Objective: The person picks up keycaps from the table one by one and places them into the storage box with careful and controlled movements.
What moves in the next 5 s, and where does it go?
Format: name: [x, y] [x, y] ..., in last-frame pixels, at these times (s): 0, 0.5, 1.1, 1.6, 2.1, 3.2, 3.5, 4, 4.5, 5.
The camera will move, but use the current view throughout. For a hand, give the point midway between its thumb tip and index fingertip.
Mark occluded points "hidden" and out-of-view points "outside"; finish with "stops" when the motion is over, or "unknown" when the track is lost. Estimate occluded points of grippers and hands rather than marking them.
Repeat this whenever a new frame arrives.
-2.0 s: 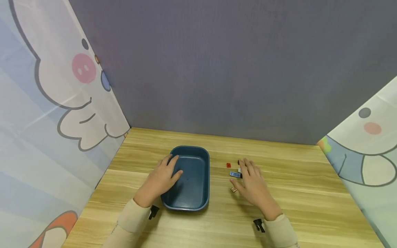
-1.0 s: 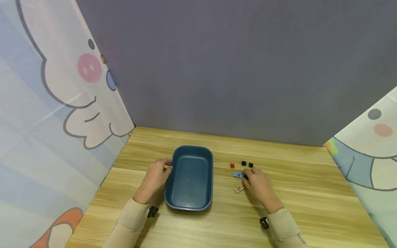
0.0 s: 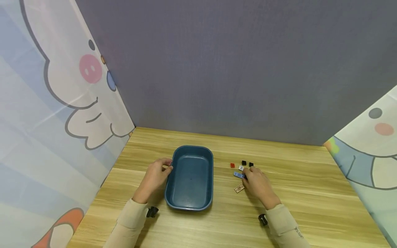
long blue keycap: [239, 175] [235, 172] [217, 165] [205, 167] [202, 175] stops
red keycap: [233, 165] [233, 165] hidden hidden hidden [232, 165] [232, 165] [228, 161] [214, 158] [207, 161]
right hand: [245, 181] [242, 177] [222, 170] [209, 172] [217, 170] [235, 168] [235, 169] [230, 165] [216, 162] [208, 164]

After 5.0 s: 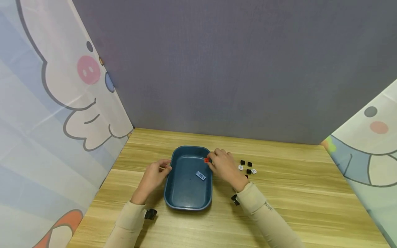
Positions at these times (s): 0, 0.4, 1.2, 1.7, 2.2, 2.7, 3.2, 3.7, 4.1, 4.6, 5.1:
red keycap: [207, 161] [200, 166] stops
white keycap: [254, 172] [254, 172] [254, 171] [254, 171] [254, 169] [235, 161] [211, 161] [203, 169] stops
right hand: [208, 164] [212, 162] [255, 170] [257, 177] [257, 175] [237, 166] [212, 167] [208, 167] [218, 165] [238, 166] [244, 171]

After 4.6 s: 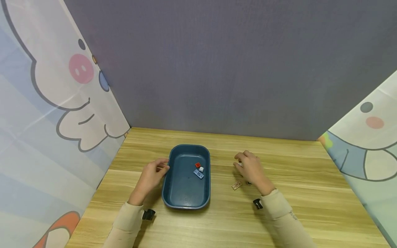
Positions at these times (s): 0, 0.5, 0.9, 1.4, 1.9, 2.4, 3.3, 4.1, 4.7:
white keycap: [238, 165] [238, 165] [239, 165] [238, 165] [230, 159] [212, 160] [199, 172] stops
right hand: [235, 164] [242, 169] [242, 169] [241, 169] [233, 164] [214, 164] [214, 163] [248, 166] [252, 171]

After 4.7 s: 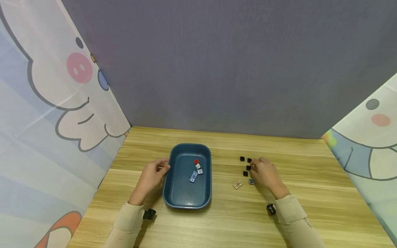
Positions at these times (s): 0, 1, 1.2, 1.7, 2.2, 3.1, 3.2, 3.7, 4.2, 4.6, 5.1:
black keycap: [249, 167] [238, 160] [229, 160] [210, 165] [194, 181] stops
long beige keycap: [238, 185] [238, 185] [238, 185] [238, 185] [238, 185] [238, 185] [238, 185] [238, 185] [239, 185] [237, 184] [230, 176]
right hand: [254, 170] [241, 164] [231, 164] [211, 168] [209, 168] [238, 175] [239, 176] [242, 185] [242, 187] [240, 187] [234, 179]

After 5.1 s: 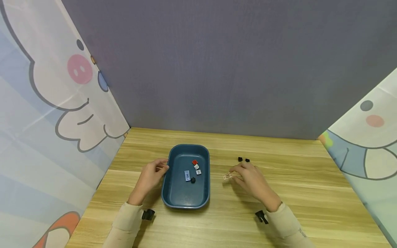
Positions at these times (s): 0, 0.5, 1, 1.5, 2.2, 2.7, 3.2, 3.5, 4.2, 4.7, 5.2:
long beige keycap: [228, 176] [210, 171] [203, 177] [196, 179] stops
black keycap: [240, 159] [240, 159] [240, 159] [240, 159] [240, 159] [240, 159] [240, 159] [236, 157] [215, 159] [204, 164] [191, 169]
right hand: [232, 179] [214, 174] [206, 173] [219, 168] [243, 162] [243, 161] [243, 162] [238, 160] [217, 162] [206, 165] [216, 162]

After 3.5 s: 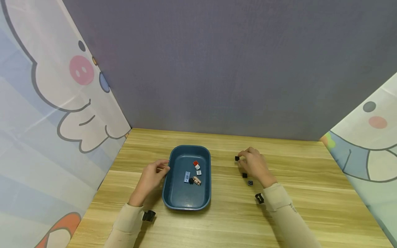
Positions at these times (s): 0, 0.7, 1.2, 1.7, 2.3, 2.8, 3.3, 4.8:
black keycap: [237, 158] [216, 160] [206, 165] [192, 170] stops
black keycap: [249, 162] [249, 162] [249, 162] [249, 162] [249, 162] [249, 162] [249, 161] [212, 160]
right hand: [240, 161] [218, 164] [207, 166] [217, 163] [244, 158] [252, 164] [251, 164] [212, 164]

